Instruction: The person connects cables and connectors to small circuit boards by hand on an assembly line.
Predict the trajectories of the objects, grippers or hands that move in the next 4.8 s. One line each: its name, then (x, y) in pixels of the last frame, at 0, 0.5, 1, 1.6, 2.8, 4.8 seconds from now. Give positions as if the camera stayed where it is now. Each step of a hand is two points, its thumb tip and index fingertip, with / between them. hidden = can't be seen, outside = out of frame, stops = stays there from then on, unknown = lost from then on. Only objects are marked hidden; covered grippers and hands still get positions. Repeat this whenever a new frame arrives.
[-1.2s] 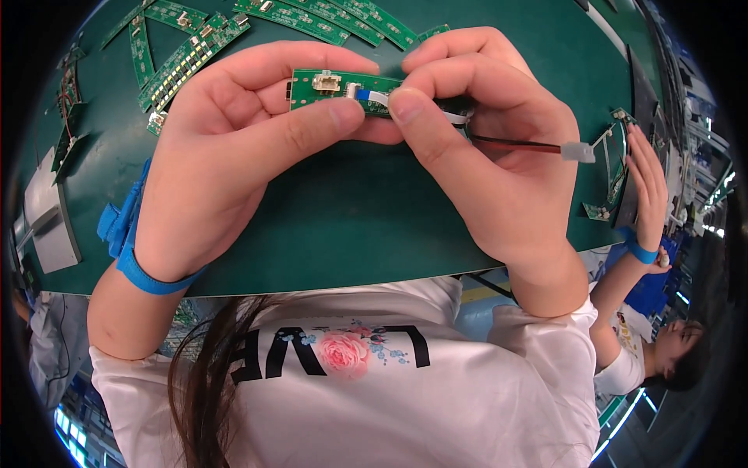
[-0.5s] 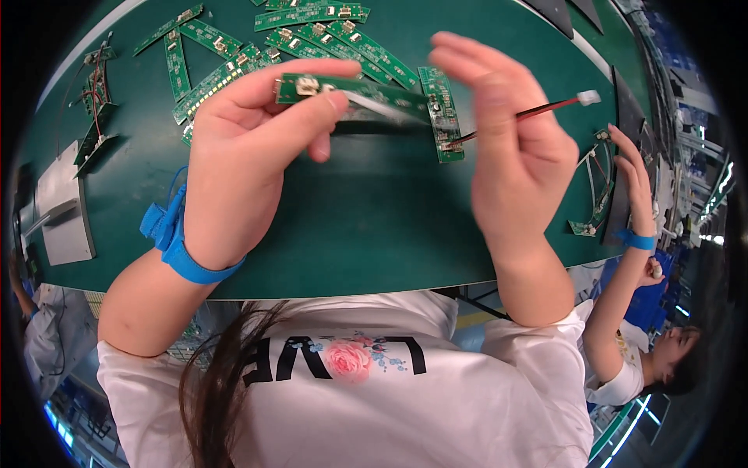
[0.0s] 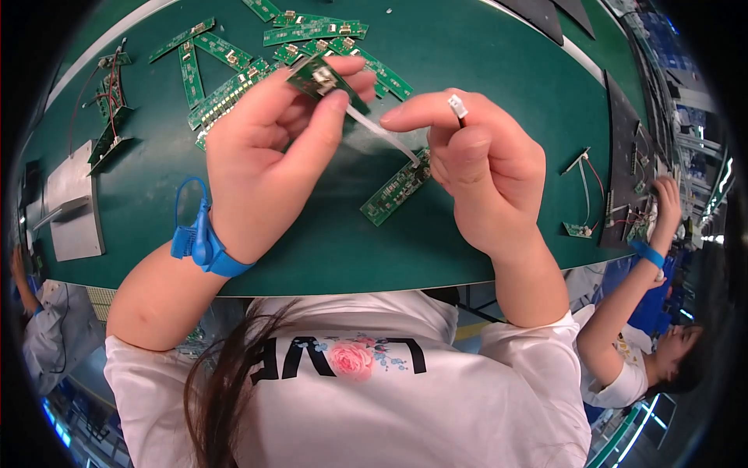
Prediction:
narrow green circuit board with USB port: (328, 85) (359, 127) (351, 130) (365, 138) (238, 80) (558, 74)
green circuit board with red-black wire and white ribbon cable: (396, 190) hidden hidden (416, 199) (439, 170) (589, 140)
left hand: (333, 102)/(356, 67) (356, 152)/(383, 86) (353, 152)/(380, 91) (348, 156)/(395, 98) (256, 68)/(253, 6) (154, 277)/(140, 261)
right hand: (465, 132)/(401, 110) (414, 146)/(402, 127) (411, 138)/(412, 130) (403, 145)/(406, 131) (452, 130)/(432, 109) unknown

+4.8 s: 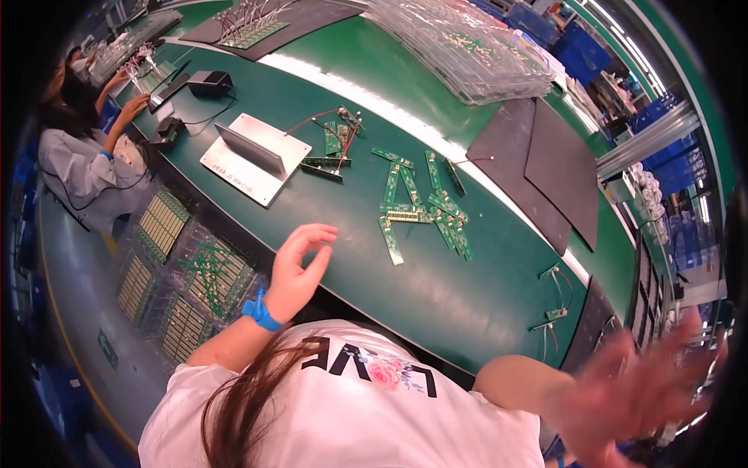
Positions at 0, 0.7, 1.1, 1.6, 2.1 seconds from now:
panel of green circuit boards with wires: (254, 33) (253, 24) (264, 28) (255, 25) (297, 20)
left hand: (327, 250)/(332, 238) (240, 40)/(238, 39) (259, 46)/(244, 48) (250, 44)/(250, 47) (316, 48)/(315, 51)

